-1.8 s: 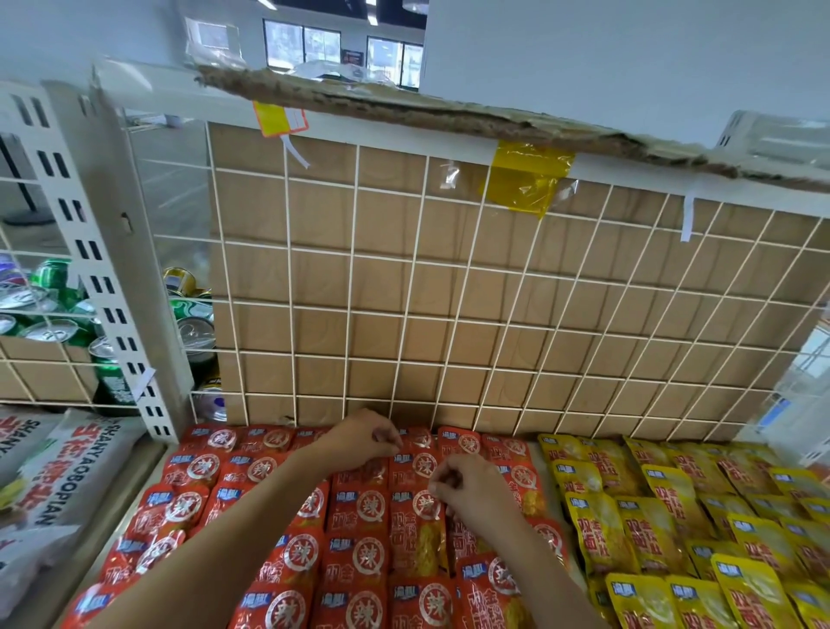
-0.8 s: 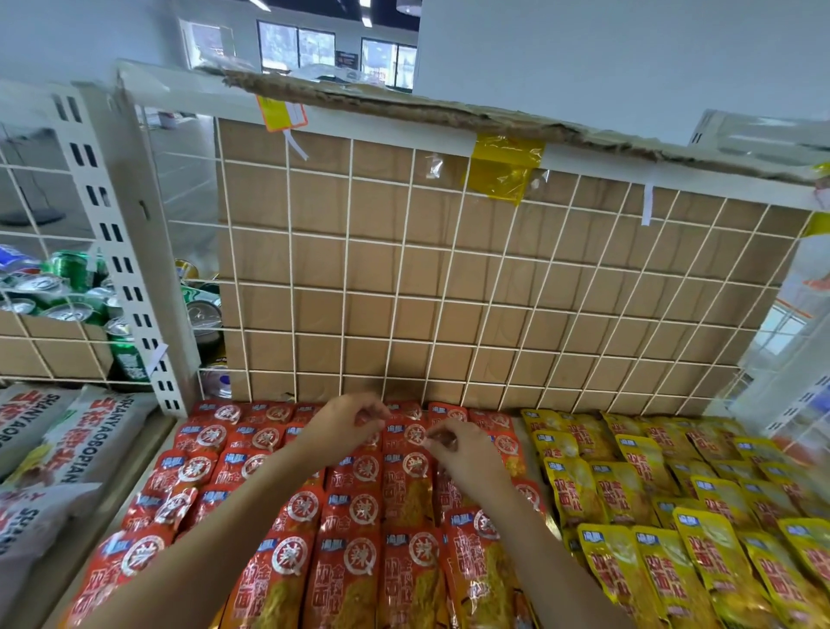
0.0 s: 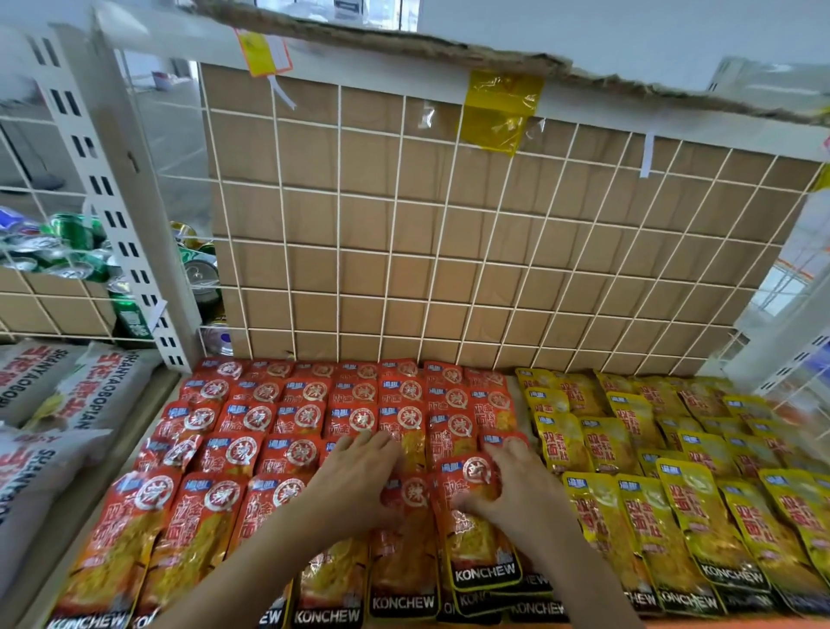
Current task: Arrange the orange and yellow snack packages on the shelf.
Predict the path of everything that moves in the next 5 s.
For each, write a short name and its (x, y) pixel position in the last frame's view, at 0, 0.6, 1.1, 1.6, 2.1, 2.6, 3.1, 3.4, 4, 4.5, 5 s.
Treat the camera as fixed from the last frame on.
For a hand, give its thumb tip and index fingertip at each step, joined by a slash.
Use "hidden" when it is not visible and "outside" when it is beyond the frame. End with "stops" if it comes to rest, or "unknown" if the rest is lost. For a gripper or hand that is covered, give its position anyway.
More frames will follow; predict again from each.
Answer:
orange KONCHEW snack packet: (405, 547) (401, 543) (404, 521) (390, 495) (400, 461) (401, 461) (405, 453) stops
orange KONCHEW snack packet: (476, 525) (476, 522) (482, 510) (433, 511) (403, 540) (406, 545) (406, 549) (411, 546) (406, 531) stops
left hand: (413, 510)/(409, 459) (411, 482)/(412, 462) (413, 450)/(418, 448) (403, 431)/(410, 426) (405, 430)/(414, 428) (406, 425)/(415, 423) (380, 478)/(375, 426) (403, 543)/(388, 485) (412, 566)/(395, 487) (426, 526)/(416, 459) (448, 543)/(421, 480)
right hand: (442, 489)/(482, 431) (456, 469)/(471, 450) (483, 456)/(492, 452) (432, 455)/(442, 455) (404, 476)/(416, 474) (403, 476)/(408, 467) (406, 480)/(402, 460) (407, 482)/(404, 456) (404, 472)/(420, 424) (450, 460)/(459, 423) (471, 529)/(464, 447)

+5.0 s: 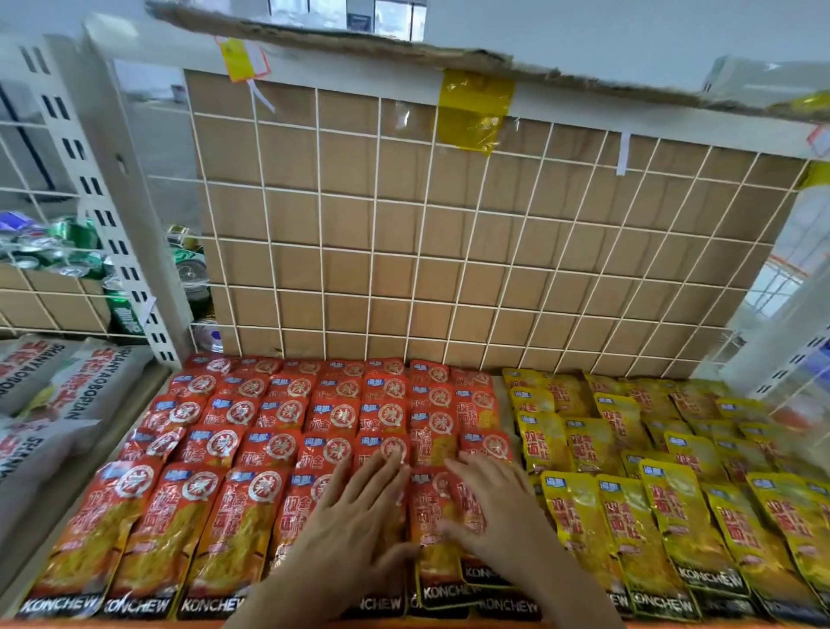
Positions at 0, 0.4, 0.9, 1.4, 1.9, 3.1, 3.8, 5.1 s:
orange KONCHEW snack packet: (438, 534) (438, 534) (438, 534) (438, 534) (438, 534) (438, 534) (438, 534) (436, 497)
orange KONCHEW snack packet: (485, 525) (485, 525) (485, 525) (485, 525) (485, 525) (485, 525) (485, 525) (503, 522)
orange KONCHEW snack packet: (433, 438) (433, 438) (433, 438) (432, 436) (432, 428) (433, 423) stops
left hand: (419, 538)/(399, 476) (420, 496)/(410, 447) (410, 373)/(416, 362) (422, 382)/(426, 380) (424, 378)/(428, 378) (425, 373)/(430, 372) (452, 494)/(438, 455) (442, 429)/(444, 427)
right hand: (436, 522)/(441, 444) (473, 525)/(458, 452) (443, 421)/(448, 391) (440, 411)/(444, 407) (441, 405)/(446, 403) (443, 399)/(446, 395) (492, 489)/(493, 449) (495, 463)/(505, 457)

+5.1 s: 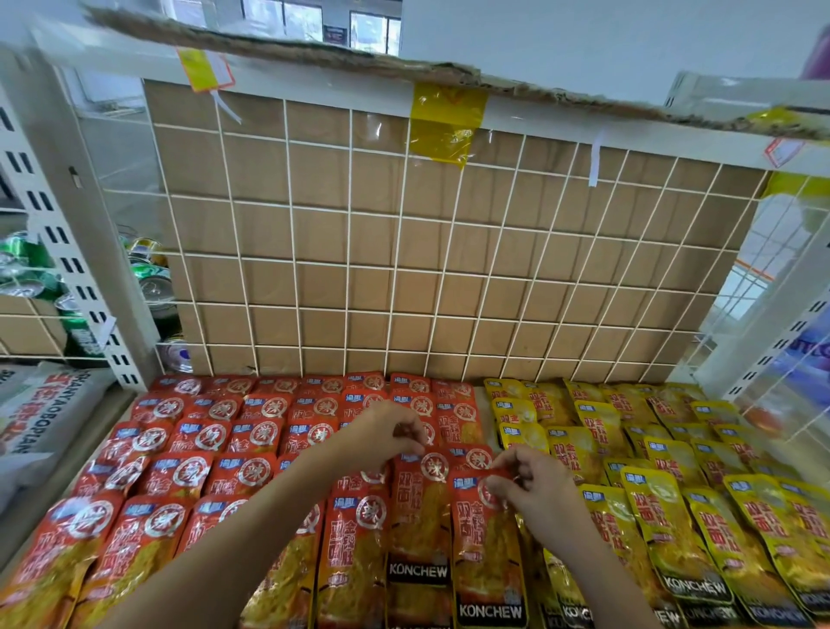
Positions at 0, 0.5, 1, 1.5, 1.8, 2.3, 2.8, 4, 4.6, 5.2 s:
orange KONCHEW snack packet: (420, 516) (419, 508) (428, 482) (348, 459) (334, 472) (370, 472) (422, 506) (417, 473) stops
orange KONCHEW snack packet: (419, 608) (419, 608) (419, 608) (419, 608) (410, 562) (467, 525) (516, 542) (426, 570) (422, 545) (422, 545)
orange KONCHEW snack packet: (488, 545) (485, 529) (503, 528) (503, 550) stops
left hand: (424, 445)/(426, 442) (423, 441)/(423, 437) (415, 418)/(417, 421) (324, 397)/(322, 406) (313, 410)/(309, 418) (346, 407)/(350, 414) (423, 437)/(425, 437) (398, 433)/(407, 425) (402, 545)/(384, 478) (407, 526)/(382, 487)
right hand: (478, 478)/(489, 472) (481, 463)/(487, 458) (491, 464)/(487, 451) (410, 507)/(430, 464) (415, 498)/(426, 476) (488, 448)/(489, 457) (532, 466)/(531, 475) (430, 481)/(433, 484) (427, 472)/(434, 466) (426, 473)/(427, 440)

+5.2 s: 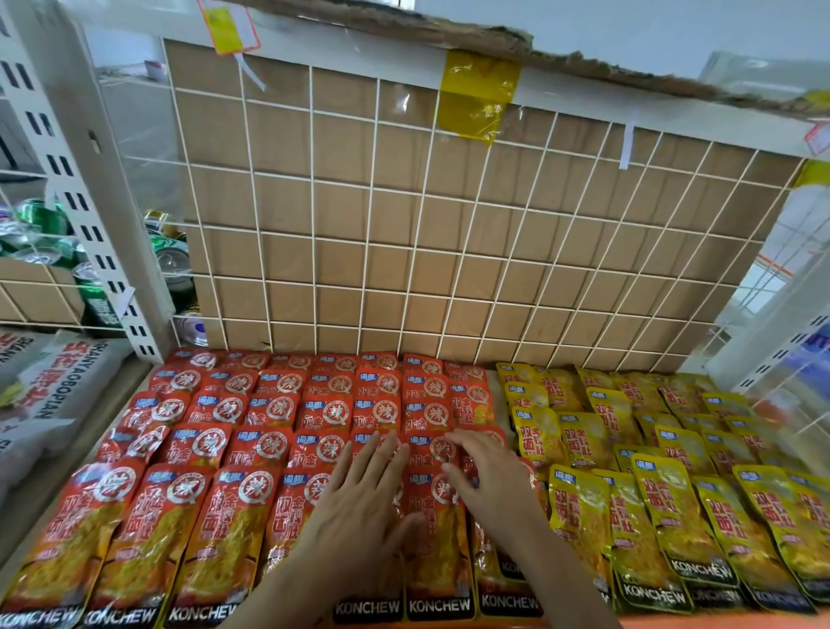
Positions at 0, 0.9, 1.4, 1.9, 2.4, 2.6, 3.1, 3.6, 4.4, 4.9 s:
left hand: (422, 503)/(395, 465) (435, 466)/(419, 397) (446, 397)/(435, 361) (449, 400)/(444, 359) (459, 410)/(457, 368) (456, 411)/(455, 369) (403, 374)/(409, 347) (408, 377)/(397, 353) (406, 379)/(403, 357) (412, 393)/(428, 378)
right hand: (441, 453)/(441, 421) (420, 431)/(431, 384) (443, 412)/(451, 374) (483, 414)/(491, 380) (481, 417)/(480, 393) (478, 417)/(476, 394) (438, 416)/(437, 379) (418, 384)/(433, 355) (415, 383)/(428, 353) (443, 408)/(444, 402)

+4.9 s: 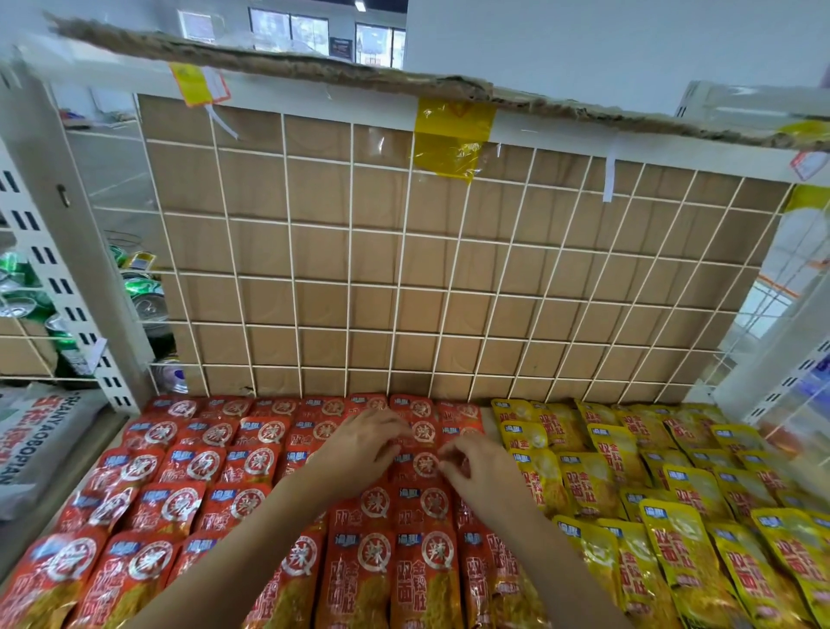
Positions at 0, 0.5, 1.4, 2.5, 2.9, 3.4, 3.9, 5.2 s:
orange KONCHEW snack packet: (471, 497) (471, 497) (471, 497) (471, 497) (470, 499) (472, 488) (469, 480) (481, 473)
left hand: (401, 438)/(418, 421) (406, 451)/(424, 430) (443, 497)/(464, 471) (450, 427)/(456, 410) (453, 420)/(447, 413) (449, 412)/(447, 414) (444, 406)/(448, 410) (460, 418)/(468, 416)
right hand: (434, 454)/(435, 446) (434, 477)/(431, 467) (470, 472)/(465, 464) (497, 481)/(494, 463) (480, 471)/(483, 454) (484, 448)/(484, 446) (482, 437)/(481, 432) (508, 467)/(513, 461)

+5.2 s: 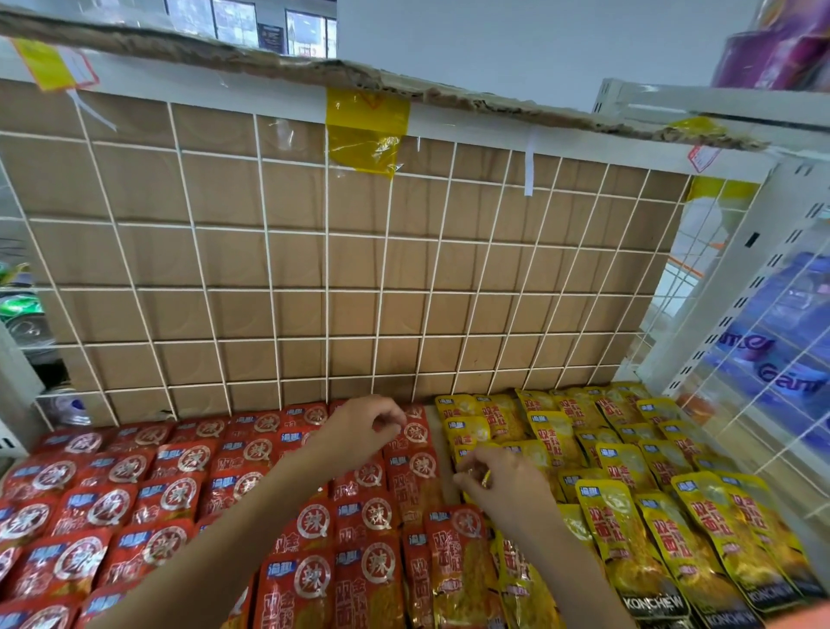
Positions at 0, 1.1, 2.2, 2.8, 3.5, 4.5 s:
orange KONCHEW snack packet: (463, 568) (487, 570) (484, 573) (454, 593) (449, 616) (449, 623)
orange KONCHEW snack packet: (416, 577) (416, 577) (406, 541) (410, 510) (409, 504) (421, 516)
left hand: (401, 421)/(409, 418) (437, 524)/(435, 499) (412, 477)/(407, 478) (408, 478)/(414, 472) (406, 476)/(414, 472) (393, 531)/(390, 468)
right hand: (450, 466)/(456, 459) (485, 490)/(496, 501) (476, 491)/(488, 500) (433, 506)/(450, 511) (411, 521)/(422, 518) (422, 531)/(429, 483)

